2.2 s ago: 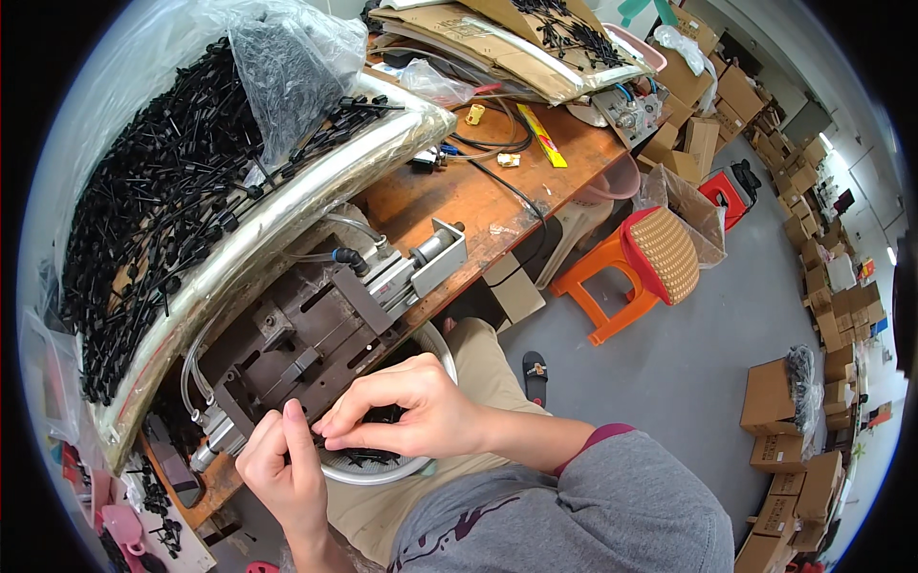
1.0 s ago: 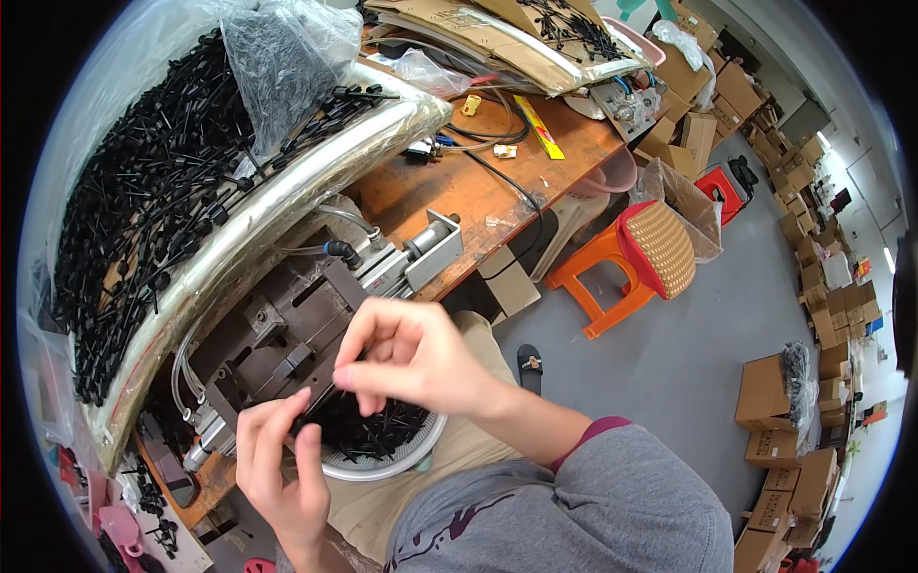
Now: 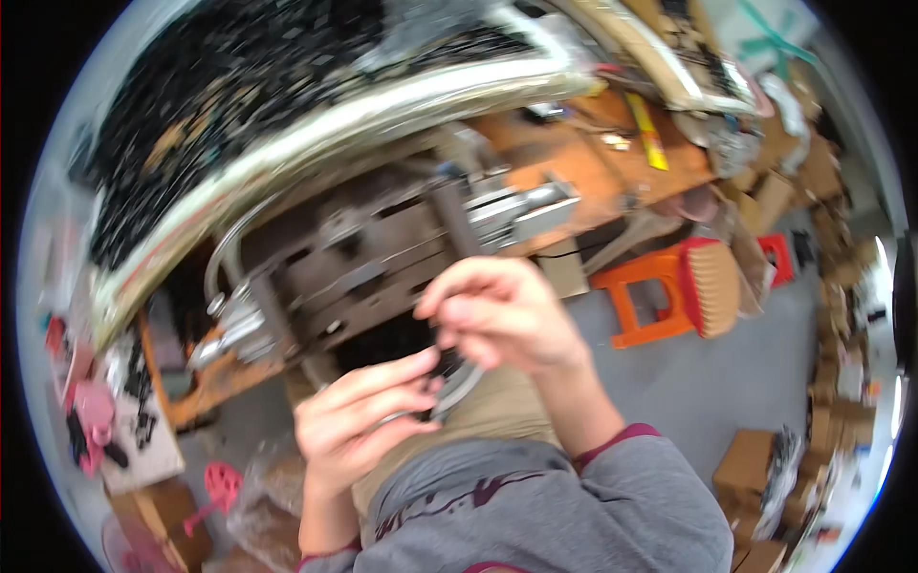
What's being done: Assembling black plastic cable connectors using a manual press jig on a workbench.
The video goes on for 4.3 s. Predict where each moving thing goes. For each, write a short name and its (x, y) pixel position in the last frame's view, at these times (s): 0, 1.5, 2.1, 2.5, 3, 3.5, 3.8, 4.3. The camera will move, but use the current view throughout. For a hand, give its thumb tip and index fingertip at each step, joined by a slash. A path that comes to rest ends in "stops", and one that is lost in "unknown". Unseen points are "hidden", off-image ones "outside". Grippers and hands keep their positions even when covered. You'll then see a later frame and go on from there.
black plastic stem with cap: (436, 375) (462, 382) (474, 376) (478, 374) (458, 357) (457, 355) (469, 340) (419, 353)
left hand: (430, 420)/(425, 394) (452, 425)/(455, 407) (454, 424)/(461, 406) (456, 421)/(461, 404) (443, 409)/(449, 391) (447, 406)/(451, 389) (454, 397)/(458, 377) (425, 381)/(435, 363)
right hand: (449, 304)/(423, 303) (823, 258)/(816, 211) unknown

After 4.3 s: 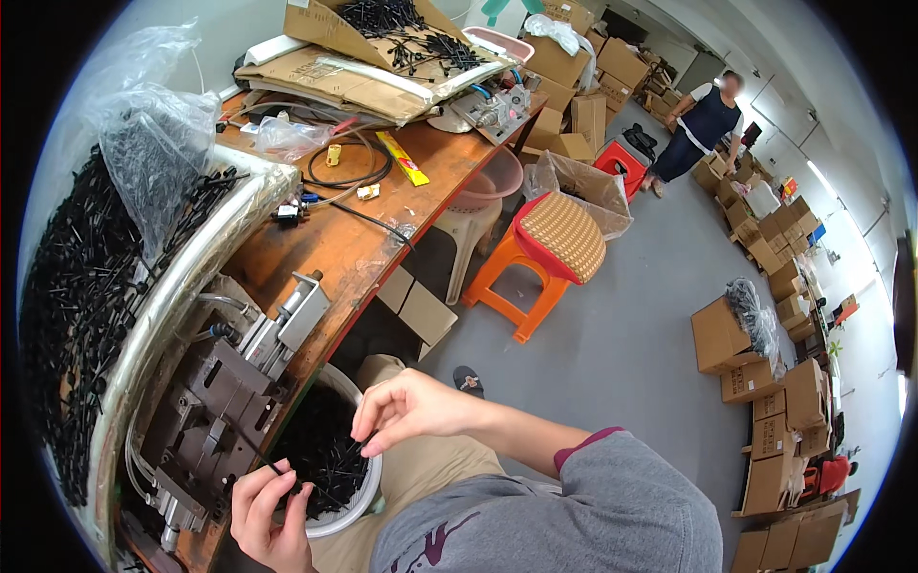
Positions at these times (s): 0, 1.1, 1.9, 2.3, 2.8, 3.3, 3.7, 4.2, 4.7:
black plastic stem with cap: (275, 471) (214, 468) (219, 465) (220, 475) (223, 476) (220, 466) (212, 468) (207, 472) (220, 500)
left hand: (299, 489)/(284, 474) (250, 489)/(229, 474) (266, 486)/(237, 473) (250, 487)/(228, 476) (252, 486)/(232, 478) (245, 487)/(225, 470) (243, 492)/(223, 474) (241, 487)/(222, 478) (217, 489)/(216, 492)
right hand: (374, 450)/(364, 434) (395, 405)/(388, 400) (380, 438)/(373, 432) (376, 442)/(370, 437) (377, 442)/(363, 433) (373, 438)/(361, 429) (372, 438)/(370, 437) (369, 440)/(371, 432) (368, 443)/(366, 441)

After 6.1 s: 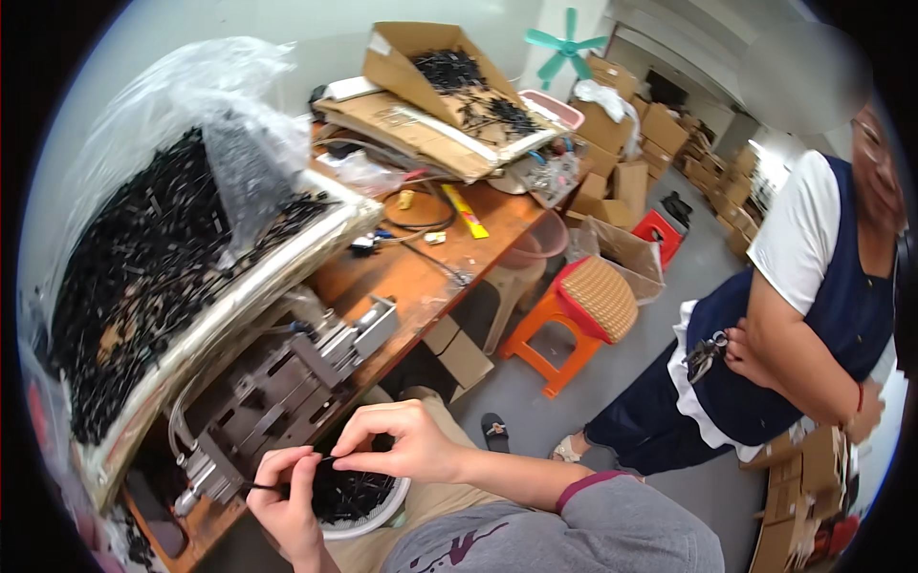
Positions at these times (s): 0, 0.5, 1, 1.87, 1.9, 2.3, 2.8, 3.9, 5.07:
black plastic stem with cap: (287, 474) (280, 486) (282, 487) (278, 490) (279, 490) (270, 465) (279, 453) (278, 457) (335, 463)
left hand: (305, 457)/(300, 449) (326, 458)/(319, 455) (314, 457)/(311, 462) (301, 455)/(306, 458) (303, 455)/(309, 458) (308, 467)/(278, 426) (312, 499)/(282, 471) (320, 501)/(297, 485) (329, 484)/(327, 467)
right hand: (342, 463)/(342, 452) (340, 464)/(340, 454) (346, 461)/(329, 440) (346, 471)/(336, 456) (347, 469)/(338, 456) (324, 389)/(325, 376) (234, 331)/(234, 321) (258, 415)/(248, 433) (317, 428)/(319, 435)

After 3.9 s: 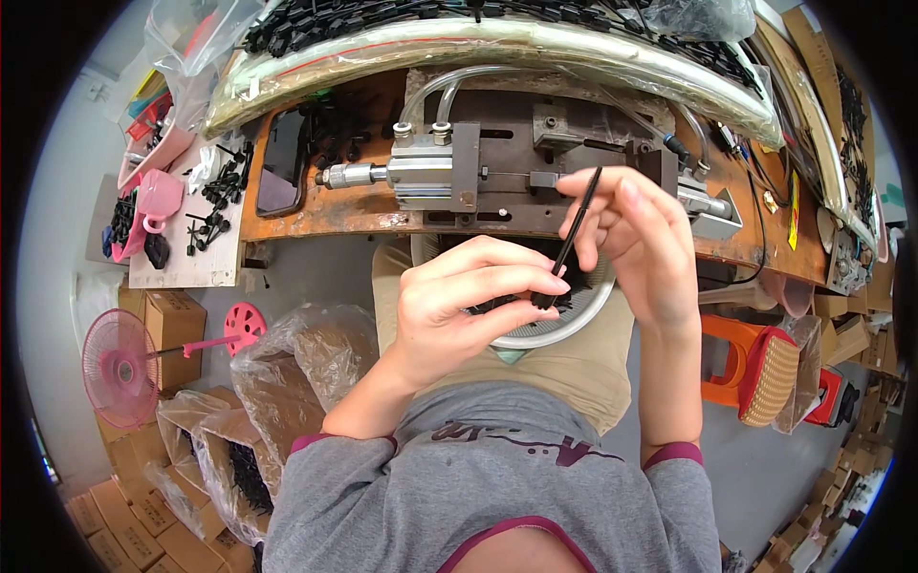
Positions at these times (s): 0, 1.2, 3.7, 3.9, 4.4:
black plastic stem with cap: (571, 236) (600, 297) (598, 279) (584, 269) (589, 277)
left hand: (541, 312)/(553, 282) (553, 298)/(582, 289) (566, 324)/(591, 311) (559, 321)/(578, 305) (563, 325)/(586, 314)
right hand: (614, 181)/(567, 180) (651, 262)/(630, 263) unknown

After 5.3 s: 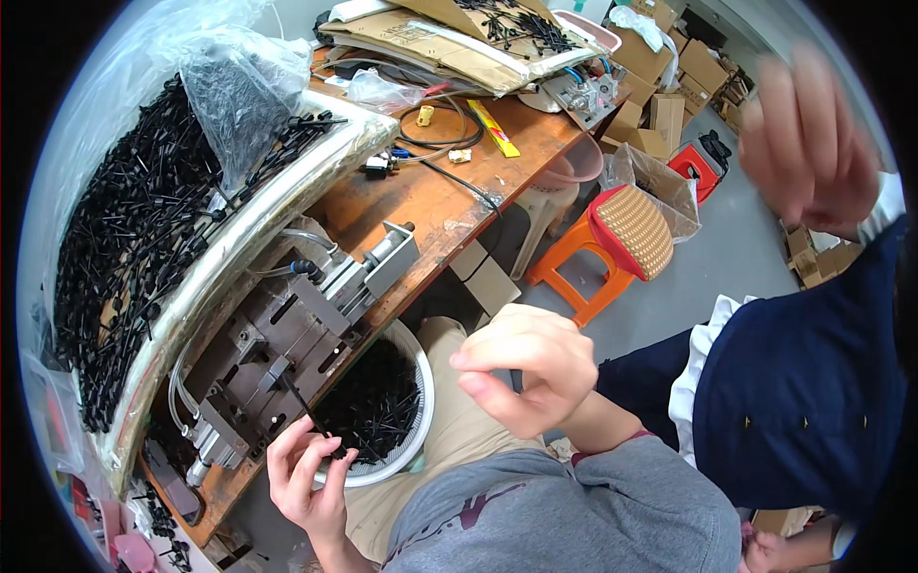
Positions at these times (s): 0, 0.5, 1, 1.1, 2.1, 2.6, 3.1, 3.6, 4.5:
black plastic stem with cap: (308, 415) (299, 428) (297, 420) (297, 417) (312, 431) (318, 441) (338, 429) (353, 423) (341, 415)
left hand: (352, 451)/(331, 441) (338, 461)/(315, 446) (352, 472)/(332, 462) (348, 470)/(327, 462) (354, 471)/(334, 463) (364, 480)/(336, 469) (370, 475)/(347, 456) (387, 472)/(366, 450) (379, 455)/(355, 441)
right hand: (459, 374)/(466, 366) (456, 397)/(453, 396) (512, 442)/(499, 439) (513, 444)/(499, 437) (509, 446)/(495, 435) (524, 465)/(504, 437) (377, 372)/(352, 362) (339, 374)/(324, 385) (802, 357)/(813, 284)

